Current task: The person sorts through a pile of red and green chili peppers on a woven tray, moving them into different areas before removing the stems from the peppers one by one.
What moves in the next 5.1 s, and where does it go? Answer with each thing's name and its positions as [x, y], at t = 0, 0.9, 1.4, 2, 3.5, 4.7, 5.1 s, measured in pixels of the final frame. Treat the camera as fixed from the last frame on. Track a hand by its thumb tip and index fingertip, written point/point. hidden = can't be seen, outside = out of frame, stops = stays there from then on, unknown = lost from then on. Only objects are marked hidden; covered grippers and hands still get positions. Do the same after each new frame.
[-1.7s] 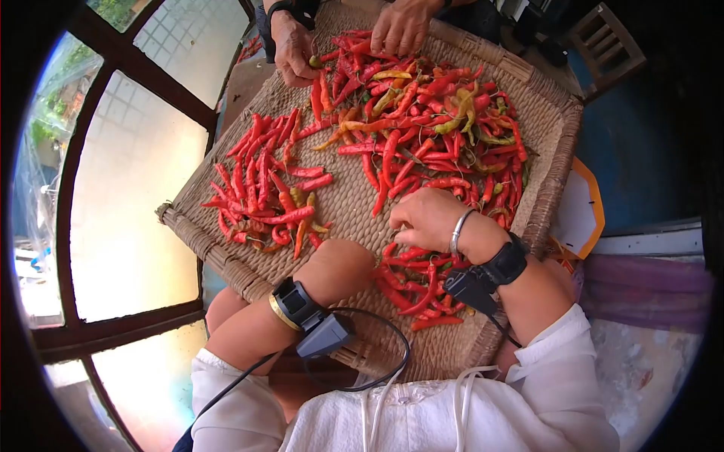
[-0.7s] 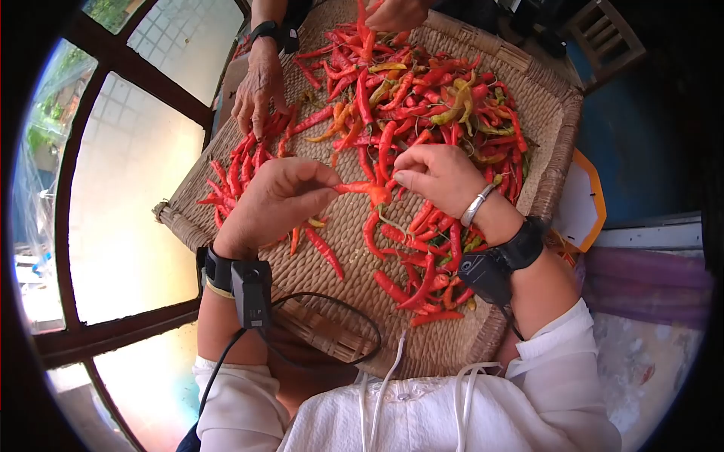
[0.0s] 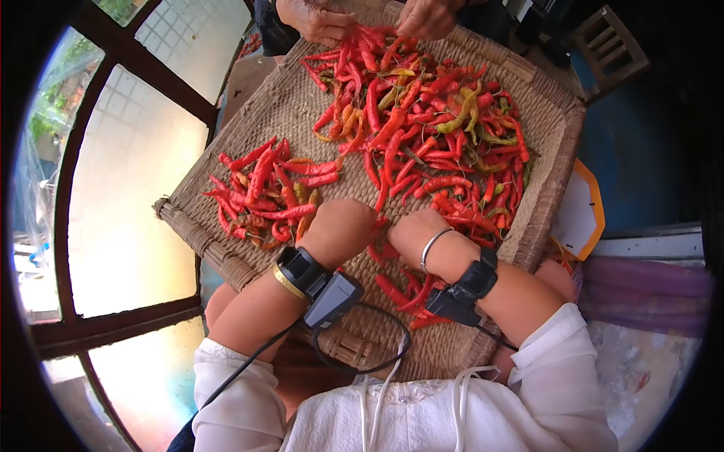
curved red chili pepper: [376, 249] [349, 218] hidden hidden hidden hidden hidden
left hand: [377, 233]/[362, 228] [358, 195]/[350, 192] [324, 251]/[321, 252] [319, 246]/[312, 244] [316, 197]/[313, 196] [322, 171]/[310, 170] [326, 132]/[327, 141]
right hand: [408, 247]/[406, 246] [410, 255]/[410, 243] [396, 268]/[388, 257] [401, 176]/[398, 168] [400, 209]/[398, 205] [385, 208]/[386, 199] [388, 204]/[390, 194]

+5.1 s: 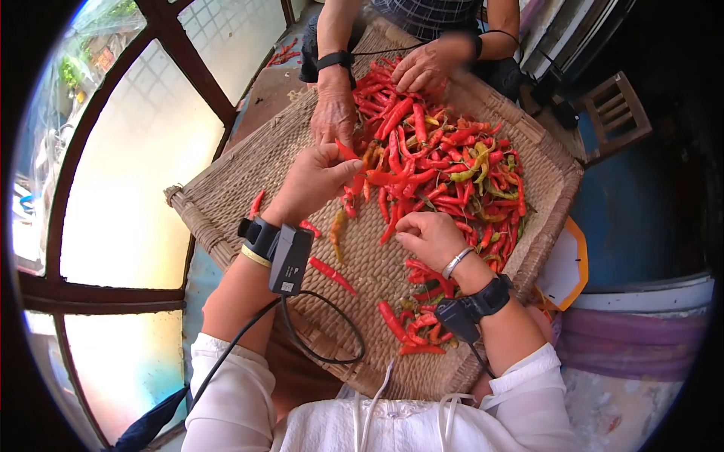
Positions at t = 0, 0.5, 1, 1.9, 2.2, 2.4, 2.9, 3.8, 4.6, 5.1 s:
slender red chili pepper: [331, 275] [331, 275] [331, 275] [331, 275] [331, 275] [331, 275] [331, 275] [330, 256] hidden hidden
red chili pepper: [350, 157] [373, 208] [370, 190] hidden hidden hidden hidden hidden hidden hidden
short red chili pepper: hidden hidden hidden [361, 174] [339, 163] [339, 163] [339, 163] [339, 163] [339, 163] hidden
red chili pepper: hidden hidden hidden [444, 227] [422, 231] [437, 195] hidden hidden hidden hidden
yellow-orange chili pepper: [337, 234] [337, 234] [337, 234] [337, 234] [323, 247] hidden hidden hidden hidden hidden
left hand: [357, 163]/[356, 171] [376, 198]/[373, 202] [347, 187]/[351, 177] [362, 172]/[365, 159] [337, 222]/[324, 217] [339, 222]/[325, 216] [352, 219]/[347, 206] [366, 237]/[361, 230] [277, 205]/[268, 197] [324, 178]/[320, 163]
right hand: [399, 237]/[400, 228] [399, 222]/[421, 168] [400, 224]/[407, 193] [414, 271]/[419, 261] [420, 218]/[418, 213] [440, 204]/[443, 197] [430, 257]/[429, 253] [421, 239]/[422, 224] [410, 255]/[416, 241] [406, 257]/[413, 245]

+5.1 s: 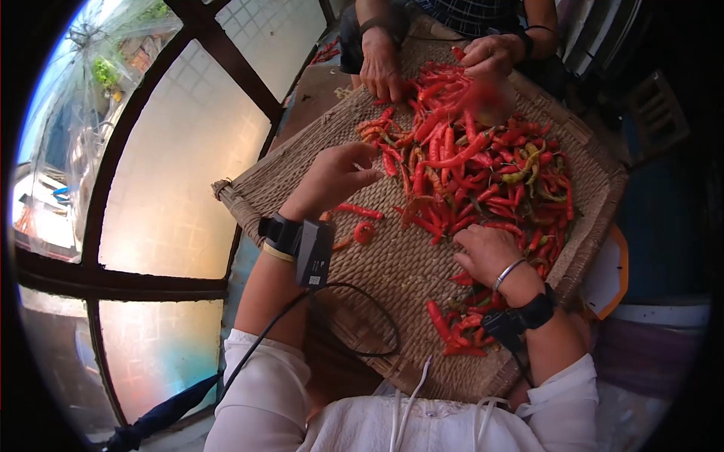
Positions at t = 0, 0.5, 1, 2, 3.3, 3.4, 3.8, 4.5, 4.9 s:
long red chili pepper: [438, 322] [438, 322] [438, 322] [438, 322] [438, 322] [438, 322] [461, 306] [466, 231] [413, 148]
left hand: [380, 176]/[375, 162] [357, 217]/[348, 211] [410, 231]/[390, 222] [378, 237]/[356, 230] [422, 274]/[427, 265] [437, 310]/[443, 303] [432, 302]/[430, 295] [457, 253]/[465, 248] [425, 174]/[427, 176]
right hand: [457, 257]/[464, 246] [458, 261]/[464, 249] [456, 264]/[461, 253] [459, 261]/[463, 256] [482, 258]/[482, 257] [479, 263]/[484, 253] [483, 258]/[481, 257] [469, 243]/[468, 240] [486, 270]/[483, 266]

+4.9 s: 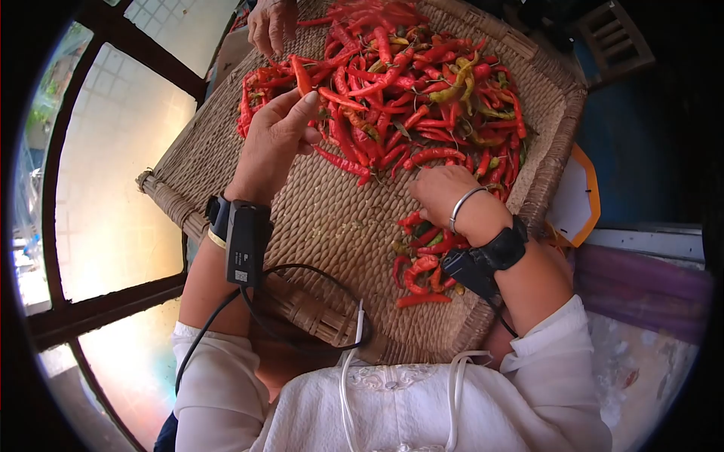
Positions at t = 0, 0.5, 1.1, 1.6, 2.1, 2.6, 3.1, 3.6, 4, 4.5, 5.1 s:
curved orange-red chili pepper: hidden hidden [432, 156] [394, 167] [315, 146] stops
thin red chili pepper: hidden hidden hidden hidden [425, 158] [414, 172] [364, 183] stops
bunch of red and green chili peppers: hidden hidden hidden hidden hidden hidden hidden hidden [480, 175] [495, 148] [478, 164]
left hand: [323, 103]/[331, 107] [394, 212]/[392, 207] [313, 103]/[318, 97] [354, 193]/[349, 191] [392, 254]/[402, 238] [388, 262]/[388, 245] [383, 257]/[381, 248] [271, 167]/[274, 160] [379, 249]/[386, 234] [425, 275]/[442, 250] [444, 268]/[458, 246]
right hand: [430, 204]/[426, 201] [400, 207]/[405, 199] [423, 208]/[422, 207] [411, 184]/[410, 179] [442, 183]/[450, 170] [418, 172]/[419, 165] [382, 142]/[386, 141] [423, 209]/[425, 194] [426, 268]/[426, 248] [498, 111]/[515, 85] [478, 144]/[491, 119]

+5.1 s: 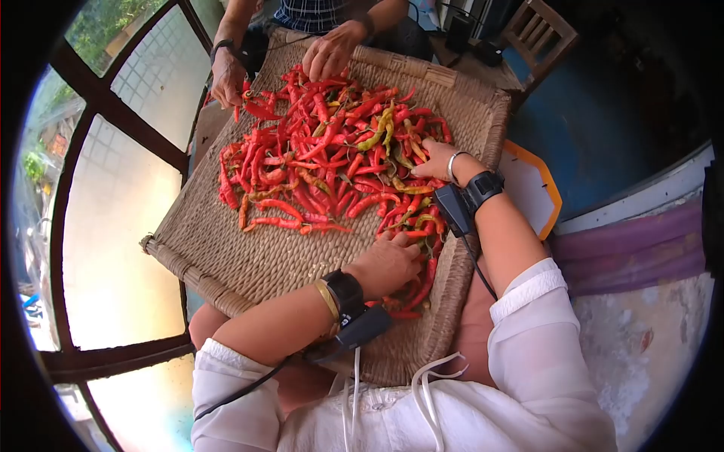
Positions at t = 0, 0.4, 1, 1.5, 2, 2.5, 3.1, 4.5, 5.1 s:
bunch of red and green chili peppers: [416, 192] [386, 224] [375, 237] [373, 246] [373, 246] hidden hidden hidden hidden
plump red chili pepper: hidden hidden hidden hidden [392, 293] [388, 272] [392, 257] hidden hidden
yellow-green chili pepper: hidden hidden hidden hidden hidden hidden hidden [375, 260] [384, 277]
left hand: [404, 285]/[413, 264] [351, 290]/[354, 279] [351, 264]/[346, 229] [348, 278]/[343, 270] [286, 222]/[303, 214] [296, 355]/[314, 338] [376, 273]/[378, 264] [341, 260]/[344, 253] [378, 285]/[377, 275]
right hand: [413, 175]/[425, 150] [402, 225]/[412, 207] [378, 252]/[367, 231] [392, 251]/[389, 240] [385, 264]/[390, 278] [380, 278]/[383, 283] [385, 264]/[381, 262] [373, 253]/[380, 249] [384, 239]/[380, 246]

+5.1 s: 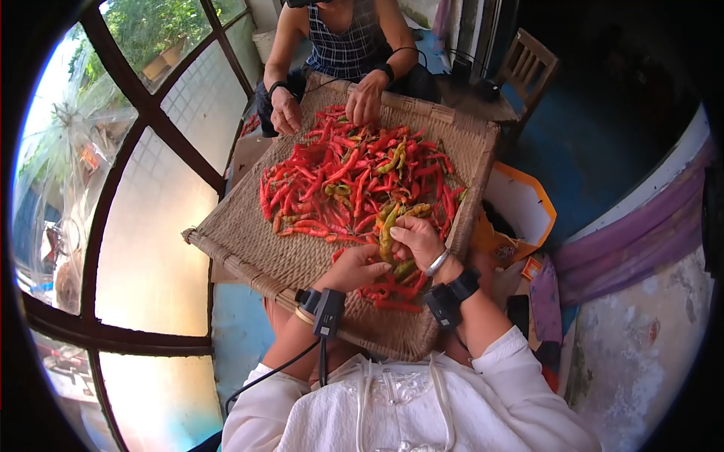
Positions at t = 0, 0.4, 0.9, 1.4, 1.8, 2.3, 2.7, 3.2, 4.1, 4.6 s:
yellow-green chili pepper: [387, 233] [355, 216] [318, 181] stops
long red chili pepper: hidden hidden [384, 255] [372, 240] [322, 219] stops
left hand: [388, 270]/[388, 265] [365, 246]/[369, 250] [361, 238]/[365, 230] [370, 256]/[374, 258] [372, 262]/[369, 249] [354, 235]/[356, 237] [364, 250]/[361, 237] [380, 267]/[370, 248] [376, 253]/[377, 253] [383, 262]/[387, 247]
right hand: [392, 227]/[389, 234] [389, 260]/[381, 248] [379, 253]/[378, 260] [391, 243]/[391, 240] [387, 253]/[388, 247] [408, 243]/[409, 237] [392, 249]/[394, 233] [393, 256]/[397, 245] [384, 241]/[383, 246] [385, 244]/[380, 242]

